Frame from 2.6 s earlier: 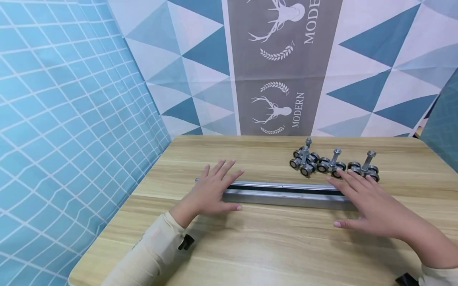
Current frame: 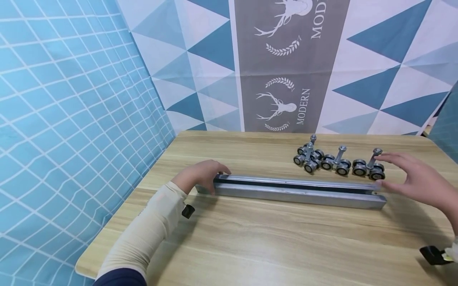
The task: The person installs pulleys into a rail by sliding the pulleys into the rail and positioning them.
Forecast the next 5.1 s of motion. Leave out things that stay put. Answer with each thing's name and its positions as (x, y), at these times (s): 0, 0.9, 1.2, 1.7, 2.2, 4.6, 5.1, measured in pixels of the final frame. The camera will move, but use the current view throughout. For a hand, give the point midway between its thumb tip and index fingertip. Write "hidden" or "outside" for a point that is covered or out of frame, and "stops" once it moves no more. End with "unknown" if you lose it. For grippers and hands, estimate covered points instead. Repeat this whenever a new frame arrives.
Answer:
right hand: (376, 172) (382, 159) (378, 155) (371, 153) (377, 155) unknown

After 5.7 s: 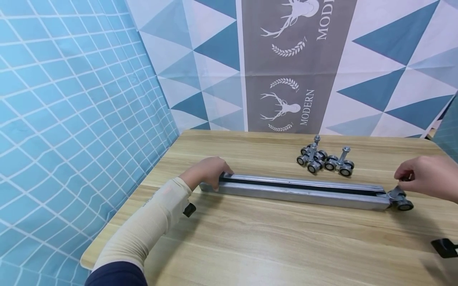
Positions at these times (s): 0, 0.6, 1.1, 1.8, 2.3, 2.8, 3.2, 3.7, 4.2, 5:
four-wheel metal pulley with bolt: (396, 196) (386, 196) (377, 193) (361, 190) (352, 190) (343, 189) (336, 188) (327, 188) (320, 187) (308, 186)
right hand: (400, 184) (386, 185) (377, 185) (360, 183) (350, 184) (341, 183) (334, 182) (324, 181) (316, 181) (304, 181)

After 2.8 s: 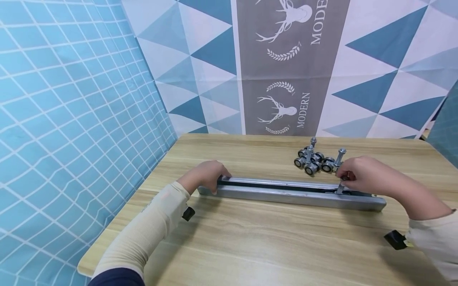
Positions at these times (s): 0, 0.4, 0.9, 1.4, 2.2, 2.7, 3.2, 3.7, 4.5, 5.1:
four-wheel metal pulley with bolt: (339, 190) (333, 189) (323, 189) (317, 188) (305, 188) (295, 187) (290, 186) (283, 185) (269, 185) (262, 184)
right hand: (338, 184) (330, 183) (320, 182) (313, 182) (301, 182) (291, 181) (286, 181) (279, 181) (266, 179) (256, 179)

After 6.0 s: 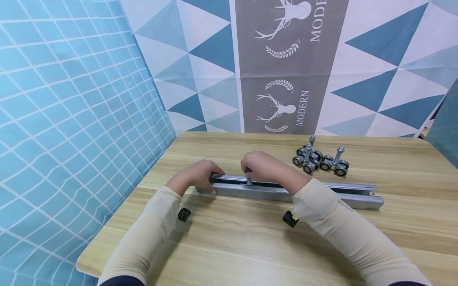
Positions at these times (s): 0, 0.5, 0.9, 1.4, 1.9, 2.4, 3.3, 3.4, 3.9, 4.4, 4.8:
four-wheel metal pulley with bolt: (250, 181) (244, 181) (239, 180) (233, 180) (227, 180) (222, 180) (216, 178) (215, 178) (212, 178) stops
left hand: (215, 185) (214, 182) (211, 181) (208, 182) (205, 181) stops
right hand: (244, 176) (238, 175) (232, 174) (226, 173) (220, 173) (213, 174) (206, 173) (205, 173) (202, 172) (201, 170) (210, 171)

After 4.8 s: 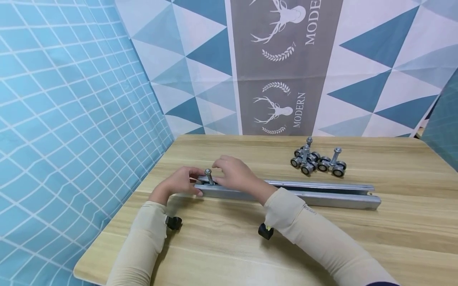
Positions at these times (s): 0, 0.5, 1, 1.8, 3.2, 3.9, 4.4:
right hand: (208, 174) (228, 181) (262, 183) (311, 184) (333, 152) (334, 152) (341, 155)

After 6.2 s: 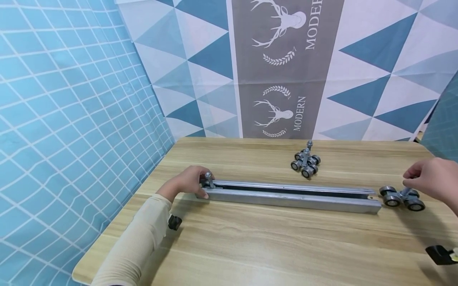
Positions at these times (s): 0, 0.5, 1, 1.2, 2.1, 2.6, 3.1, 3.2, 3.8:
four-wheel metal pulley with bolt: hidden hidden (395, 202) (391, 201) (378, 199) (369, 196) (358, 195) (355, 195) (343, 194)

